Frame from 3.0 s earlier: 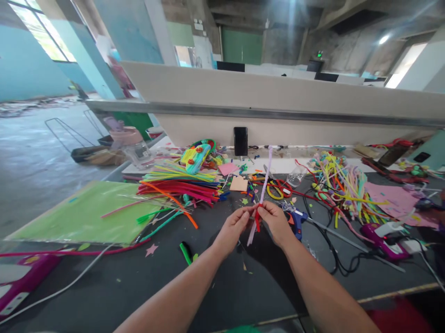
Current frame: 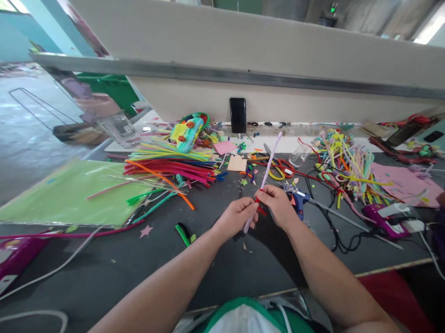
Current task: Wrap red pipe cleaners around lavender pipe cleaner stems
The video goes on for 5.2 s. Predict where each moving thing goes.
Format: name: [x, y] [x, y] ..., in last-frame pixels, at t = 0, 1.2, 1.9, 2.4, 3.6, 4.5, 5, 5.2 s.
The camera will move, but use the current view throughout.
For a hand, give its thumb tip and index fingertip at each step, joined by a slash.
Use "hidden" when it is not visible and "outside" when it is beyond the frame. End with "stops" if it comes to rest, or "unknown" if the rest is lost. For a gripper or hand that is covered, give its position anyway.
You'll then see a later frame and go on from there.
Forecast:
left hand: [260, 204]/[257, 215] [261, 210]/[264, 217] [261, 212]/[266, 221] [262, 214]/[268, 217] [265, 210]/[266, 218] [265, 210]/[265, 217] [261, 211]/[264, 218] [262, 214]/[268, 220]

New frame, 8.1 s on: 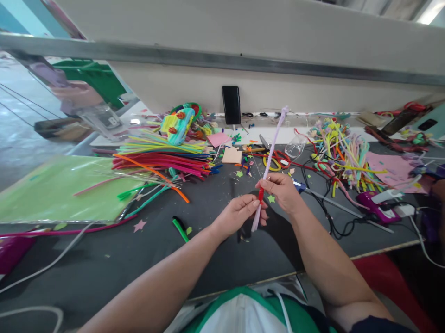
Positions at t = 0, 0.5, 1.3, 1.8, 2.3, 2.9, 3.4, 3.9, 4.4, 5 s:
left hand: [260, 202]/[265, 207] [261, 203]/[261, 212] [260, 209]/[267, 217] [259, 209]/[263, 219] [260, 205]/[262, 214] [258, 205]/[262, 214] [258, 209]/[261, 220] [261, 208]/[267, 218] [259, 207]/[266, 207] [258, 201]/[262, 207]
right hand: [261, 182]/[259, 187] [258, 184]/[259, 189] [262, 190]/[259, 191] [260, 191]/[260, 192] [256, 189]/[261, 192] [261, 188]/[255, 183] [264, 192]/[259, 193] [260, 190]/[261, 191] [259, 186]/[260, 187] [256, 186]/[261, 190]

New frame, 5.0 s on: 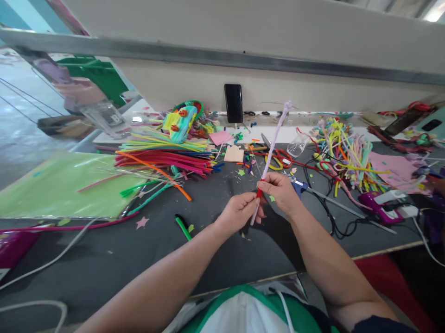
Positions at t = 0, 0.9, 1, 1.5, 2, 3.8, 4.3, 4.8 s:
lavender pipe cleaner stems: [268, 165] [268, 174] [268, 174] [266, 172] [261, 168] [265, 163] [264, 164] [268, 163]
red pipe cleaner: [260, 193] [261, 195] [261, 195] [261, 194] [258, 194] [264, 183] [263, 184] [265, 181]
left hand: [261, 199]/[265, 205] [256, 200]/[261, 210] [257, 201]/[261, 212] [260, 202]/[262, 213] [258, 202]/[262, 210] [192, 176]/[200, 174] [196, 168]/[201, 166] unknown
right hand: [259, 184]/[264, 188] [261, 187]/[259, 189] [262, 189]/[259, 191] [259, 190]/[259, 192] [256, 189]/[257, 191] [264, 178]/[255, 176] [264, 178]/[255, 177] [266, 175]/[259, 174]

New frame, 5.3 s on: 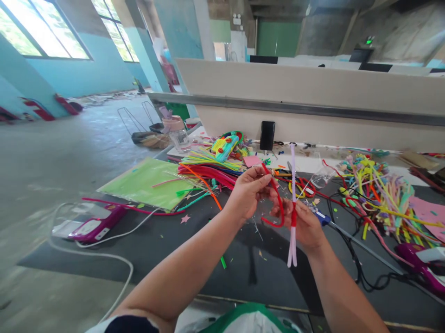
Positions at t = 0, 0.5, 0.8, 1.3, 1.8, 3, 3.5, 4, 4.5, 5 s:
lavender pipe cleaner stems: [294, 199] [303, 195] [298, 190] [294, 182] [250, 157] [281, 176] [284, 177] [293, 187] [298, 193] [296, 195]
red pipe cleaner: [294, 216] [296, 212] [289, 207] [277, 201] [246, 177] [269, 194] [272, 194] [277, 200] stops
red pipe cleaner: [280, 203] [292, 196] [294, 211] [290, 216] [272, 228] [290, 255] [292, 258] [302, 265] [302, 268] [303, 270]
left hand: [272, 176]/[270, 176] [280, 203]/[277, 208] [281, 214]/[284, 216] [273, 208]/[274, 211] [246, 187]/[248, 189] [266, 204]/[267, 202] [267, 205]/[269, 203] [270, 209]/[273, 208] [269, 211]/[275, 210] [266, 210]/[274, 207]
right hand: [296, 207]/[289, 213] [300, 202]/[295, 206] [292, 199]/[287, 203] [282, 202]/[279, 201] [265, 217]/[262, 204] [272, 207]/[267, 207] [274, 209]/[271, 212] [278, 212]/[276, 214] stops

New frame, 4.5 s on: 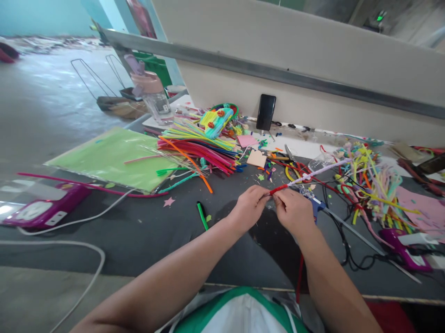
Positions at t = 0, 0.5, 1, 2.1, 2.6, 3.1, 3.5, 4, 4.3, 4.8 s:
lavender pipe cleaner stems: [302, 179] [300, 181] [300, 183] [263, 134] [324, 179] [342, 190] [336, 195] [331, 188] [327, 185] [323, 181]
red pipe cleaner: [280, 189] [278, 189] [278, 190] [252, 166] [293, 208] [294, 210] [295, 209] [295, 209] [294, 208] [291, 204]
red pipe cleaner: [302, 257] [303, 258] [303, 261] [223, 127] [344, 121] [274, 180] [288, 163] [289, 152] [304, 144] [301, 144]
left hand: [268, 197]/[275, 196] [265, 195]/[273, 193] [268, 196]/[272, 197] [250, 181]/[251, 185] [281, 219]/[280, 225] [283, 218]/[276, 224] [283, 212]/[280, 223] stops
right hand: [277, 198]/[274, 201] [278, 196]/[274, 200] [277, 198]/[275, 201] [269, 210]/[261, 209] [286, 198]/[282, 192] [277, 196]/[278, 201] [285, 192]/[284, 198] stops

